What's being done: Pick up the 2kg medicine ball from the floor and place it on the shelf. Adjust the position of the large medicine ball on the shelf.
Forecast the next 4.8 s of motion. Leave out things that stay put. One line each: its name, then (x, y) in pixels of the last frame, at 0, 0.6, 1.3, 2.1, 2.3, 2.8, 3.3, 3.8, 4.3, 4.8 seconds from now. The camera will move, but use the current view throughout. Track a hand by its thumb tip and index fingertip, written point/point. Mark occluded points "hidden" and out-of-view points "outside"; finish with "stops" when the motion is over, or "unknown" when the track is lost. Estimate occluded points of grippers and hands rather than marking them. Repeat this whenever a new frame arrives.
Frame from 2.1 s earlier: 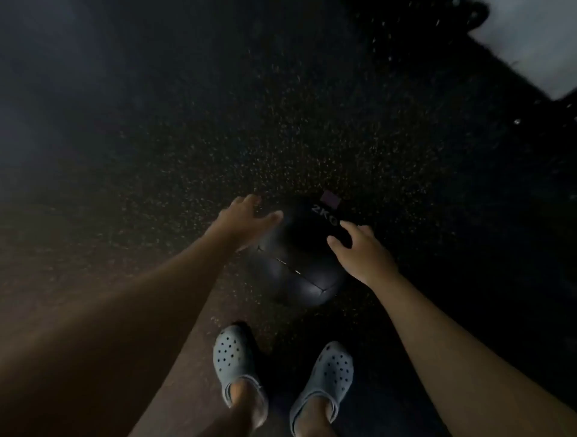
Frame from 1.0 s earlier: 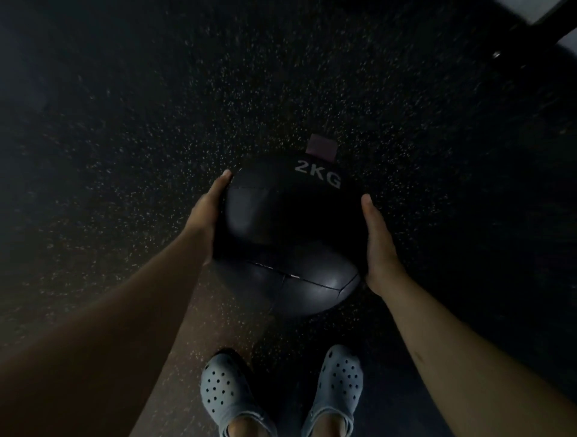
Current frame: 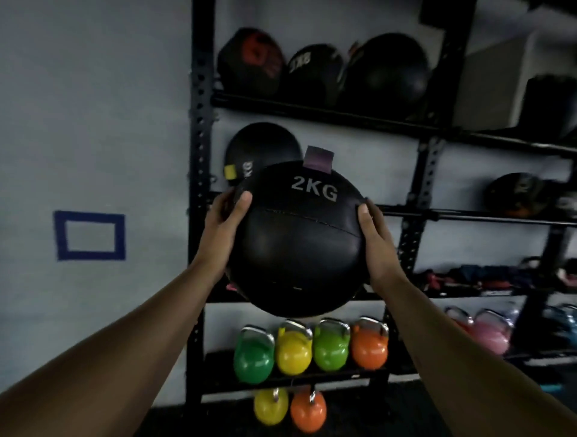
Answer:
black 2KG medicine ball with purple tag: (298, 238) (356, 178) (356, 163) (343, 173) (341, 174) (344, 172) (332, 170) (336, 170) (397, 136) (397, 136)
large black 6KG medicine ball with yellow tag: (262, 155) (262, 155) (262, 155) (262, 155) (262, 155) (253, 169) (229, 172) stops
left hand: (253, 194)/(249, 187) (325, 149)/(310, 141) (332, 147)/(316, 140) (321, 154)/(323, 147) (318, 155)/(319, 147) (299, 168)/(296, 154) (278, 158)/(275, 146) (321, 158)/(315, 147) (369, 121)/(362, 109) (393, 64)/(372, 50)
right hand: (362, 206)/(363, 197) (397, 156)/(396, 150) (372, 152)/(369, 148) (357, 160)/(351, 160) (351, 156)/(350, 158) (313, 163)/(312, 149) (296, 162)/(289, 151) (325, 153)/(326, 144) (386, 111)/(386, 102) (421, 75)/(427, 65)

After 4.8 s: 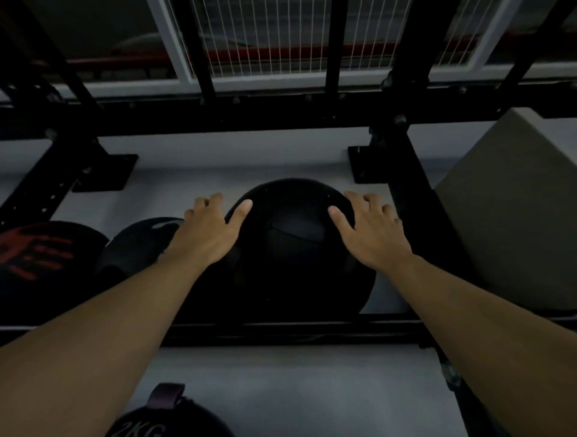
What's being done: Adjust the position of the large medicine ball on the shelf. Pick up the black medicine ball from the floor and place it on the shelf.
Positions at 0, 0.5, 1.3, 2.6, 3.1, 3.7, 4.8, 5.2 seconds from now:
large black medicine ball with orange tag: (293, 252) (298, 254) (300, 238) (366, 350) outside outside outside hidden
left hand: (249, 201)/(221, 195) (253, 192)/(233, 209) (236, 189)/(227, 198) (163, 288)/(177, 264) outside outside/(286, 436) outside unknown
right hand: (332, 208)/(347, 195) (347, 195)/(355, 207) (371, 195)/(364, 204) outside/(554, 249) outside outside/(452, 414) outside unknown

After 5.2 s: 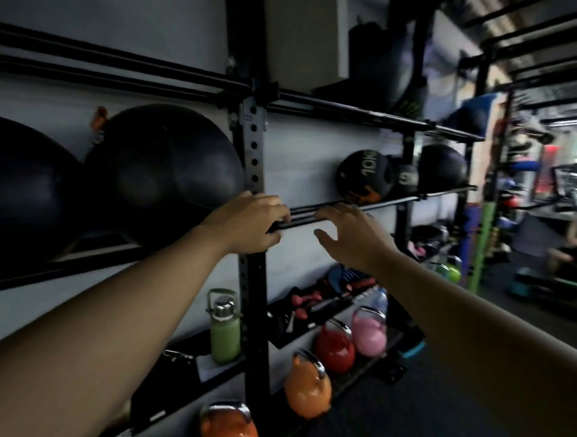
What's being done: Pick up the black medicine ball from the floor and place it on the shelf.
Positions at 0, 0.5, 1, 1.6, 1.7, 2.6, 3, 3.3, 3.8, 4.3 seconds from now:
left hand: (292, 235)/(297, 222) outside unknown

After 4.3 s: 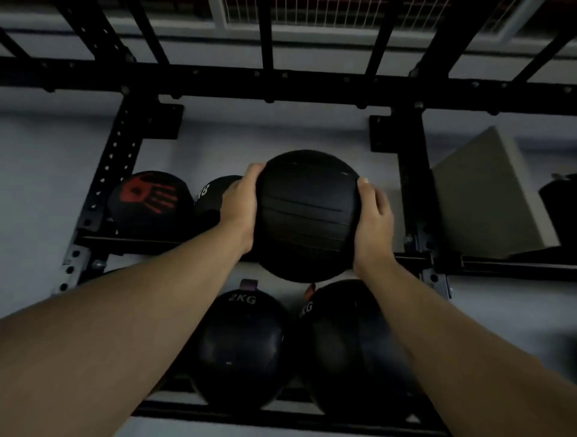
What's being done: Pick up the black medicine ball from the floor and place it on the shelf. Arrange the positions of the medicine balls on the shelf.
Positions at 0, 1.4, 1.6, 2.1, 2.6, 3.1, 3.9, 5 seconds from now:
large black medicine ball with orange tag: (365, 351) (365, 351) (365, 351) (365, 351) (365, 351) (365, 351) (326, 345) (277, 334)
small black ribbed medicine ball: (307, 216) (312, 230) (311, 230) (305, 228) stops
left hand: (268, 164)/(275, 179) (302, 203)/(296, 198) (301, 203)/(294, 198) (286, 211)/(280, 204) (266, 226)/(264, 199) (286, 281)/(288, 265) (295, 319)/(298, 297) (145, 275)/(139, 258)
right hand: (361, 182)/(352, 182) (310, 208)/(318, 198) (309, 207)/(318, 195) (293, 205)/(307, 195) (289, 212)/(300, 197) (315, 261)/(323, 240) (306, 303)/(323, 289) (170, 282)/(188, 272)

